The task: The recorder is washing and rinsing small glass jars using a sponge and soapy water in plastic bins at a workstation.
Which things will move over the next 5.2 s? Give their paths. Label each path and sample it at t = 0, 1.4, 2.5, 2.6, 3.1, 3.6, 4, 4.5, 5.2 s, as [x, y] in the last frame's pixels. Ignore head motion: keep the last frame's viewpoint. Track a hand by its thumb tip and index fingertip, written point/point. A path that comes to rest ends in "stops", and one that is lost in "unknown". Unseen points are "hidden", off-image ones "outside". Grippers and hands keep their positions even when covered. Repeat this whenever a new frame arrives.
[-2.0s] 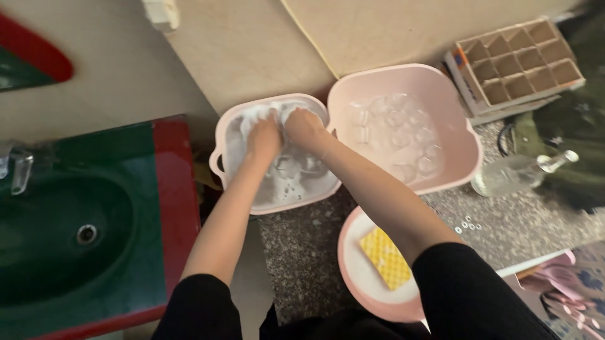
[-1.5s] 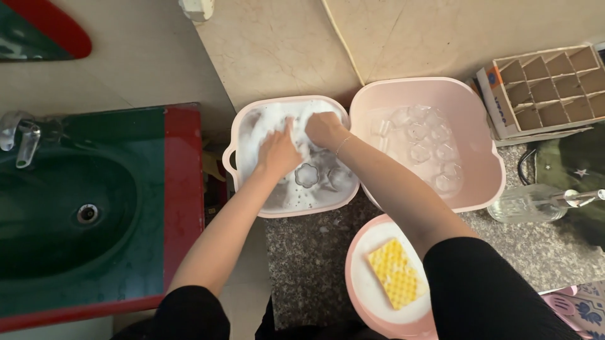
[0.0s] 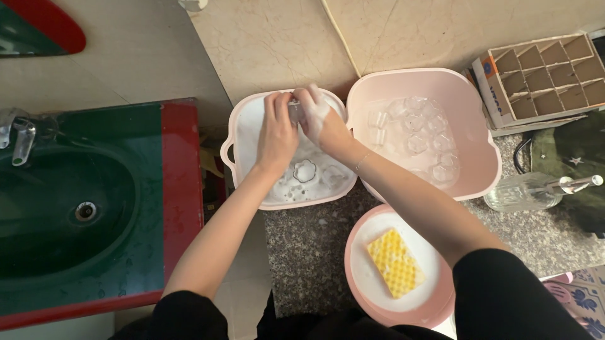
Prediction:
small clear glass jar: [294, 111] [316, 122] hidden hidden [305, 109] [328, 118] [363, 101] [370, 107] [364, 128]
left hand: [291, 120]/[289, 95] [321, 146]/[321, 96] [302, 119]/[319, 102] [304, 122]/[316, 101] [316, 118]/[305, 95] [319, 96]/[335, 110] [345, 91]/[361, 92] [356, 110]/[360, 90] [362, 151]/[365, 107]
right hand: [304, 117]/[295, 94] [335, 115]/[311, 126] [368, 137]/[359, 133] [371, 139]/[361, 135] [367, 154]/[359, 148] [348, 145]/[358, 110] [357, 124]/[375, 90] [369, 125]/[376, 97] [378, 125]/[353, 117]

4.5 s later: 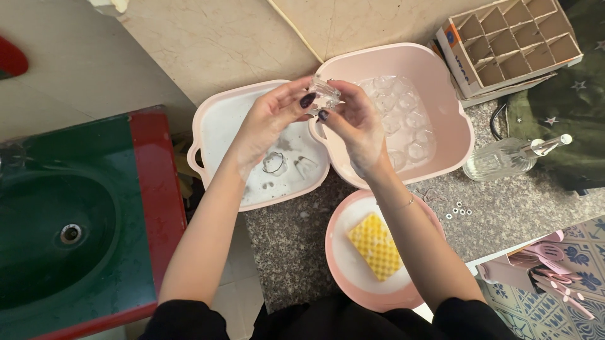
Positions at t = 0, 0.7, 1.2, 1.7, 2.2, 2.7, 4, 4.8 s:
yellow and green sponge: [375, 246] [375, 246] [375, 246] [375, 246] [375, 246] [375, 246] [375, 246] [398, 224]
small clear glass jar: [322, 96] [320, 118] [322, 129] [283, 117] [274, 126] [268, 132] stops
small clear glass jar: [395, 160] [395, 160] [395, 160] [395, 160] [395, 160] hidden [373, 127] [376, 205]
left hand: [308, 101]/[313, 79] [322, 143]/[316, 97] [320, 149]/[319, 107] [304, 133]/[287, 100] [299, 132]/[286, 96] [373, 146]/[375, 135] [382, 147]/[377, 116] [386, 201]/[384, 194]
right hand: [325, 115]/[329, 85] [335, 114]/[311, 108] [341, 116]/[314, 118] [363, 126]/[354, 115] [386, 217]/[388, 205] [380, 161]/[380, 148] [396, 194]/[399, 188] [411, 230]/[399, 214]

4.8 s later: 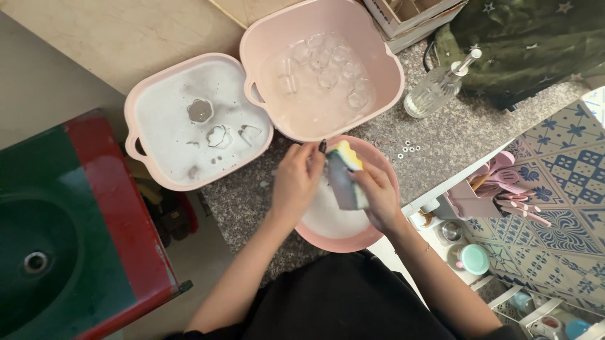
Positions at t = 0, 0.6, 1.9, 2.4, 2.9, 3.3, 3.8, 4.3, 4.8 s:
yellow and green sponge: [346, 175] [334, 177] [366, 169] [354, 175] [345, 198] [336, 199] [361, 189] [339, 191] [340, 195]
small clear glass jar: [319, 161] hidden [323, 171] [325, 178] [329, 185] [327, 174] [322, 175] [322, 167] [321, 167]
left hand: [317, 149]/[318, 145] [318, 142]/[320, 158] [309, 152]/[324, 161] [315, 157]/[324, 169] [322, 176]/[320, 180] [323, 156]/[324, 160] [313, 158]/[322, 167] [315, 151]/[325, 171] [322, 162]/[321, 167]
right hand: [353, 174]/[342, 164] [333, 177]/[323, 172] [371, 153]/[356, 148] [359, 171]/[357, 129] [335, 186]/[336, 174] [328, 186]/[327, 163] [346, 165]/[351, 159] [339, 198]/[327, 160] [332, 181]/[332, 170]

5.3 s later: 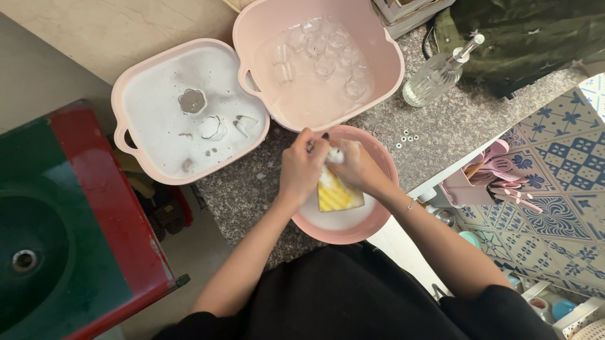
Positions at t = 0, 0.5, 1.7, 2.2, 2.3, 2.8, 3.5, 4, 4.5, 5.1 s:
yellow and green sponge: [337, 185] [341, 182] [338, 192] [351, 180] [350, 164] [346, 181] [334, 189] [341, 188] [342, 192] [337, 186]
small clear glass jar: [319, 153] [317, 152] [335, 160] [317, 156] [315, 154] [328, 144] [327, 157] [317, 159] [323, 154] [319, 140]
left hand: [321, 140]/[320, 145] [306, 139]/[317, 136] [336, 141]/[338, 123] [306, 138]/[316, 136] [300, 136]/[314, 132] [314, 129]/[324, 131] [326, 138]/[333, 138] [310, 139]/[319, 139] [335, 142]/[334, 144] [329, 133]/[322, 126]
right hand: [329, 164]/[327, 145] [326, 181]/[335, 144] [333, 172]/[329, 149] [339, 155]/[338, 131] [355, 142]/[356, 126] [336, 172]/[342, 145] [329, 171]/[329, 153] [326, 165]/[333, 146] [328, 159]/[338, 139] [326, 147]/[329, 127]

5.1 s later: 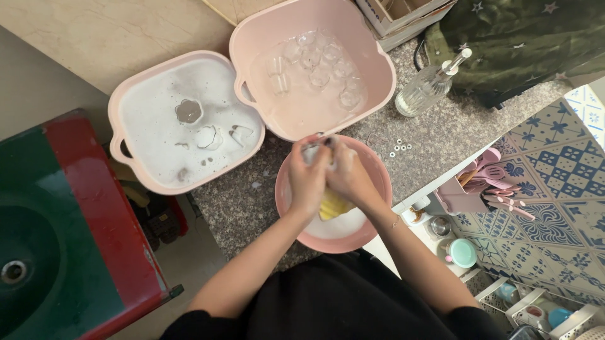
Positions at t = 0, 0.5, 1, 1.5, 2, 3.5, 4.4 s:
yellow and green sponge: [334, 198] [352, 172] [329, 181] [332, 178] [342, 163] [344, 163] [336, 178]
small clear glass jar: [316, 154] [323, 164] [320, 164] [318, 164] [323, 167] [325, 164] [314, 165]
left hand: [326, 148]/[318, 140] [309, 147]/[328, 141] [316, 156]/[324, 143] [305, 146]/[319, 138] [302, 147]/[323, 159] [307, 142]/[328, 144] [300, 147]/[311, 147]
right hand: [322, 161]/[325, 142] [360, 152]/[359, 134] [312, 185]/[337, 131] [338, 156]/[330, 134] [341, 173]/[349, 152] [340, 189]/[337, 161] [328, 175]/[333, 148]

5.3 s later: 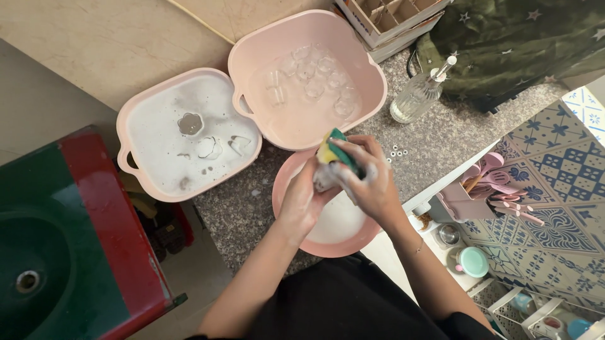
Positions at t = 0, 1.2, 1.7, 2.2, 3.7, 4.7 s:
yellow and green sponge: [338, 157] [335, 184] [348, 209] [332, 184] [348, 178] [347, 183]
small clear glass jar: [325, 177] [318, 156] [332, 174] [315, 189] hidden hidden
small clear glass jar: [275, 94] [275, 94] [275, 94] [275, 94] [275, 94] [311, 106]
left hand: [312, 157]/[329, 154] [306, 142]/[332, 135] [350, 181]/[334, 155] [300, 160]/[324, 177] [268, 90]/[266, 83] [311, 98]/[310, 98]
right hand: [335, 169]/[335, 141] [337, 180]/[336, 169] [351, 183]/[348, 195] [336, 193]/[334, 174] [343, 194]/[341, 175] [341, 199]/[338, 178]

